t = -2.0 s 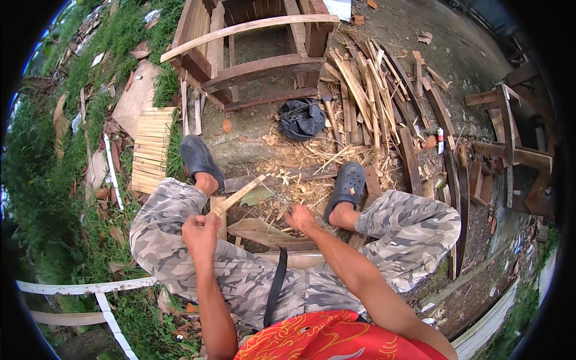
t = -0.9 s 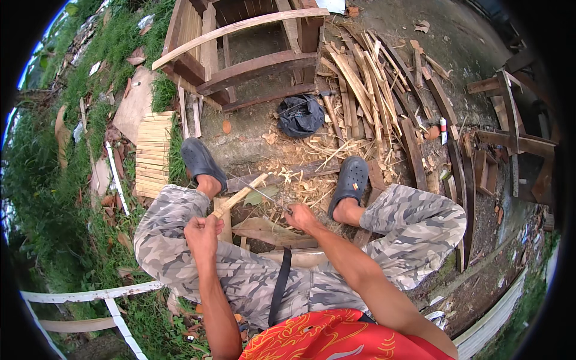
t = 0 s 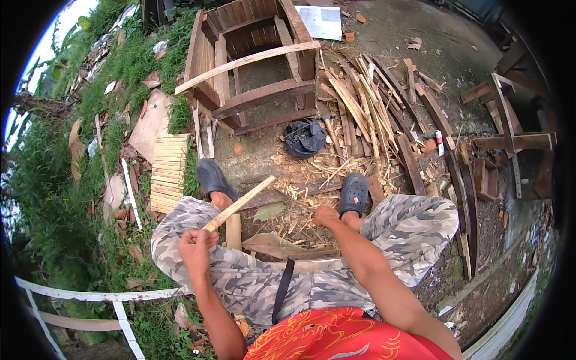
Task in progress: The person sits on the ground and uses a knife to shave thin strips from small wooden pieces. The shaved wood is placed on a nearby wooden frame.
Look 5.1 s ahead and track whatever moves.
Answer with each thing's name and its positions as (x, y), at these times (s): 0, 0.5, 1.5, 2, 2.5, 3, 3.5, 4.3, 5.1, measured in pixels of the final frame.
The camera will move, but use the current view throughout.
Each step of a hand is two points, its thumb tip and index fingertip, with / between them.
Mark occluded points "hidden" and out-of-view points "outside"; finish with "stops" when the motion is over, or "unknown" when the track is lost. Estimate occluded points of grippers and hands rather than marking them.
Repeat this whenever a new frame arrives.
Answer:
long machete knife: (304, 205) (326, 184) (300, 172) (300, 173) (302, 171) (366, 167) (421, 111) (395, 114) (294, 184)
pale shaved wooden strip: (239, 203) (222, 118) (244, 61) (247, 60) (245, 61) (243, 55) stops
rough tan wooden strip: hidden hidden hidden hidden hidden hidden (345, 113) (286, 154) (255, 205)
left hand: (204, 228)/(204, 234) (165, 185)/(161, 184) (178, 83)/(174, 84) (186, 82)/(184, 84) (180, 85)/(180, 83) (286, 104)/(277, 104) (344, 103)/(334, 108) (278, 153)/(279, 151) (248, 204)/(250, 209)
right hand: (317, 219)/(320, 217) (353, 198)/(358, 193) (335, 184)/(338, 181) (335, 184)/(336, 180) (330, 183)/(338, 178) (374, 183)/(383, 180) (420, 143)/(423, 154) (396, 137)/(403, 150) (316, 208)/(329, 202)

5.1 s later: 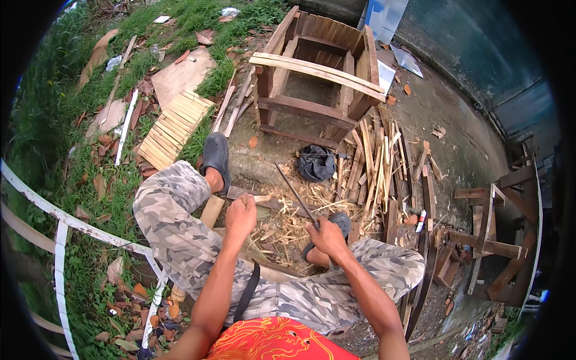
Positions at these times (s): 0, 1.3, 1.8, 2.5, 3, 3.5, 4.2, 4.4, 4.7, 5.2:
long machete knife: (298, 198) (275, 208) (279, 181) (255, 192) (254, 201) (261, 203) (244, 194) (275, 214) (275, 187) (278, 193)
rough tan wooden strip: (256, 199) (259, 194) (264, 189) (262, 195) (255, 194) (252, 194) (250, 194) (253, 194) (265, 193) (267, 191)
left hand: (252, 195)/(247, 200) (260, 188)/(251, 202) (262, 182)/(253, 198) (254, 190)/(245, 202) (240, 190)/(240, 201) (234, 186)/(236, 195) (232, 187)/(234, 196) (235, 187)/(238, 198) (258, 184)/(249, 196) (265, 183)/(255, 199)
right hand: (308, 226)/(319, 227) (273, 231)/(275, 237) (275, 210)/(279, 218) (267, 219)/(271, 223) (267, 224)/(271, 228) (267, 223)/(269, 227) (263, 223)/(266, 226) (273, 233)/(277, 237) (274, 215)/(274, 218) (274, 217)/(276, 223)

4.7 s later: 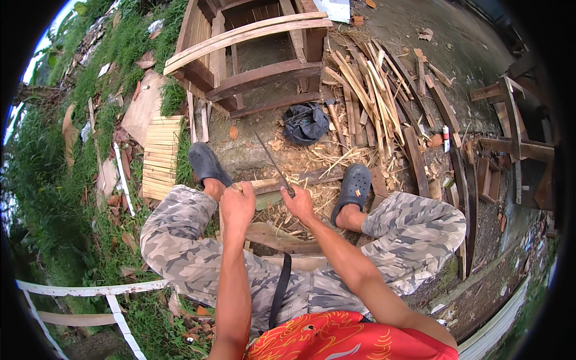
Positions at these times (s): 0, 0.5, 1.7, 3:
long machete knife: (275, 166) (280, 171) (270, 186) (292, 197)
rough tan wooden strip: (257, 186) (255, 186) (245, 190) (249, 191)
left hand: (245, 182)/(244, 196) (248, 181)/(248, 198) (228, 190)/(236, 202) (223, 193)/(231, 197)
right hand: (285, 196)/(288, 198) (287, 198)/(292, 202) (281, 208)/(286, 208) (299, 216)/(303, 215)

